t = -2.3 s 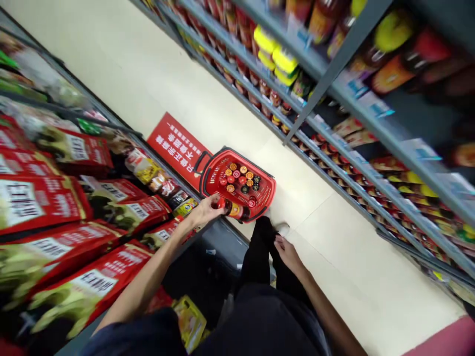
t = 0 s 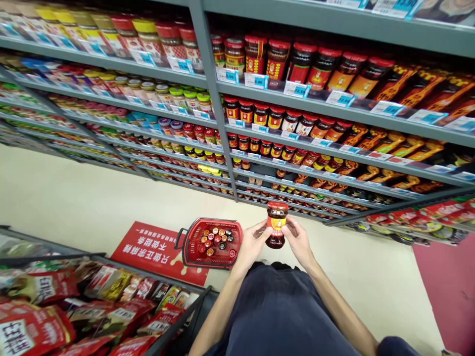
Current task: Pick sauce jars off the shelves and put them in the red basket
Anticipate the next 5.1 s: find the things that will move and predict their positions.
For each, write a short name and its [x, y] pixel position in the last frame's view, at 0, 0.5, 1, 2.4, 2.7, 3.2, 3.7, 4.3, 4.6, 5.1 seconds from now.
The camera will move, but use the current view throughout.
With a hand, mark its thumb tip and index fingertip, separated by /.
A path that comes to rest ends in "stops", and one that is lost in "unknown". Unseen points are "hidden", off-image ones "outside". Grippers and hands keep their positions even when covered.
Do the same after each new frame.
red-lidded dark sauce jar with yellow-orange label: [276, 224] [276, 218] [262, 172] [350, 263] [368, 278] [341, 257] [277, 220] [264, 216] [266, 213] [262, 206]
left hand: [273, 228]/[274, 217] [275, 220]/[272, 214] [259, 171]/[261, 170] [350, 262]/[334, 252] [376, 281]/[350, 264] [345, 257]/[327, 244] [276, 224]/[274, 220] [264, 219]/[262, 217] [264, 217]/[263, 215] [260, 207]/[261, 207]
right hand: [282, 226]/[281, 217] [281, 218]/[278, 212] [265, 173]/[267, 171] [366, 267]/[355, 254] [387, 285]/[370, 266] [352, 256]/[341, 243] [282, 224]/[281, 216] [269, 218]/[268, 212] [271, 215]/[269, 210] [266, 207]/[264, 203]

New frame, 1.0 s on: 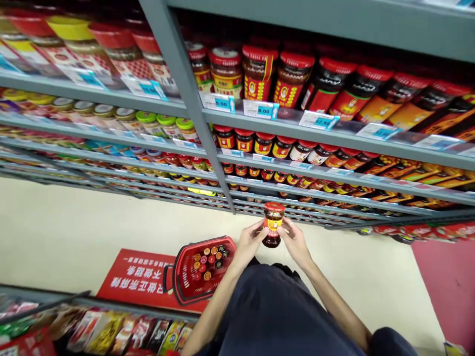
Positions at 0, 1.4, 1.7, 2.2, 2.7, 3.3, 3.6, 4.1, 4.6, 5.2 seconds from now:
red-lidded dark sauce jar with yellow-orange label: [273, 224] outside outside outside [303, 299] [285, 291] [286, 287] [279, 277] [274, 270] [270, 249]
left hand: [270, 229]/[270, 218] outside/[375, 332] outside outside/[370, 332] [303, 311]/[295, 289] [284, 301]/[277, 283] [284, 296]/[278, 280] [278, 286]/[275, 270] [273, 276]/[273, 263] [268, 253]/[267, 247]
right hand: [278, 228]/[277, 217] outside/[410, 346] outside outside/[393, 336] [309, 306]/[304, 286] [291, 298]/[286, 279] [293, 294]/[287, 276] [285, 279]/[279, 265] [280, 271]/[276, 258] [273, 250]/[271, 244]

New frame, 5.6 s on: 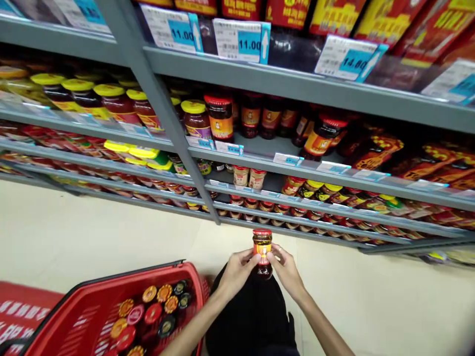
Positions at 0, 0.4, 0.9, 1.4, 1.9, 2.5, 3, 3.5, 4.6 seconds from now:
red-lidded dark sauce jar with yellow-orange label: [262, 252] [261, 251] [277, 228] [273, 142] [267, 111] [280, 114] [287, 109] stops
left hand: [263, 256]/[266, 246] [266, 265]/[268, 251] [289, 271]/[287, 248] [288, 196]/[285, 175] [280, 158]/[278, 142] unknown
right hand: [268, 254]/[266, 243] [270, 260]/[267, 248] [293, 263]/[299, 228] [291, 204]/[299, 156] [278, 157]/[290, 120] [282, 132]/[285, 129] [291, 131]/[289, 131] [279, 172]/[274, 156] [303, 169]/[301, 170]

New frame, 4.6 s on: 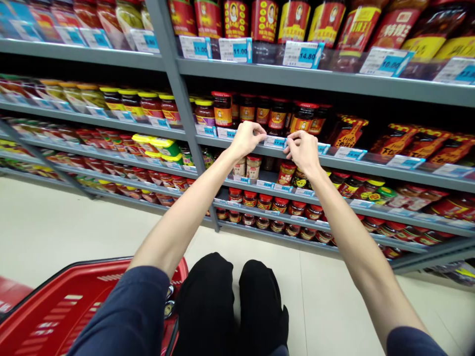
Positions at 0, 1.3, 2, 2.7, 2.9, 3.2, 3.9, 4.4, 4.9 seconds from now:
red-lidded sauce jar with orange label: hidden hidden hidden outside outside outside [83, 333] [206, 215] [230, 165]
left hand: [266, 137]/[267, 136] [263, 136]/[267, 137] [263, 136]/[264, 137] [142, 340]/[137, 338] [147, 342]/[141, 339] [113, 348]/[101, 346] [93, 332]/[69, 332] [203, 190]/[200, 194] [230, 163]/[236, 154]
right hand: [287, 139]/[287, 142] [285, 136]/[285, 142] [285, 138]/[284, 143] [253, 291]/[255, 282] [255, 302]/[257, 294] [258, 302]/[259, 303] [258, 271]/[256, 265] [208, 251]/[216, 212] [235, 194]/[237, 181]

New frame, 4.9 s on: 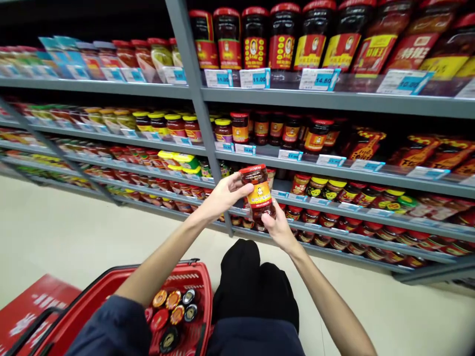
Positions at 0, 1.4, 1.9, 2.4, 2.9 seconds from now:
red-lidded sauce jar with orange label: [258, 192] [266, 112] [259, 127] stops
left hand: [256, 188]/[257, 175] [266, 130]/[263, 102] [233, 134]/[235, 130] [249, 144]/[252, 138] [242, 145]/[247, 139]
right hand: [260, 215]/[258, 199] [263, 132]/[276, 105] [256, 136]/[265, 119] [251, 139]/[259, 130] [254, 139]/[262, 131]

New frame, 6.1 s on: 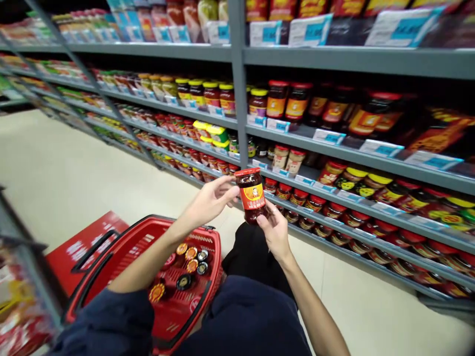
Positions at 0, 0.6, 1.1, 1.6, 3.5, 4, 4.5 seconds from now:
red-lidded sauce jar with red-orange label: [252, 194] [303, 163] [342, 82] [324, 102] hidden hidden hidden
left hand: [244, 189]/[241, 184] [306, 174]/[300, 156] [325, 108]/[334, 83] unknown
right hand: [257, 214]/[260, 196] [305, 184]/[309, 163] [330, 106]/[349, 82] [316, 115]/[325, 104] [260, 264]/[261, 261] [258, 261]/[259, 260] [212, 245]/[208, 237]

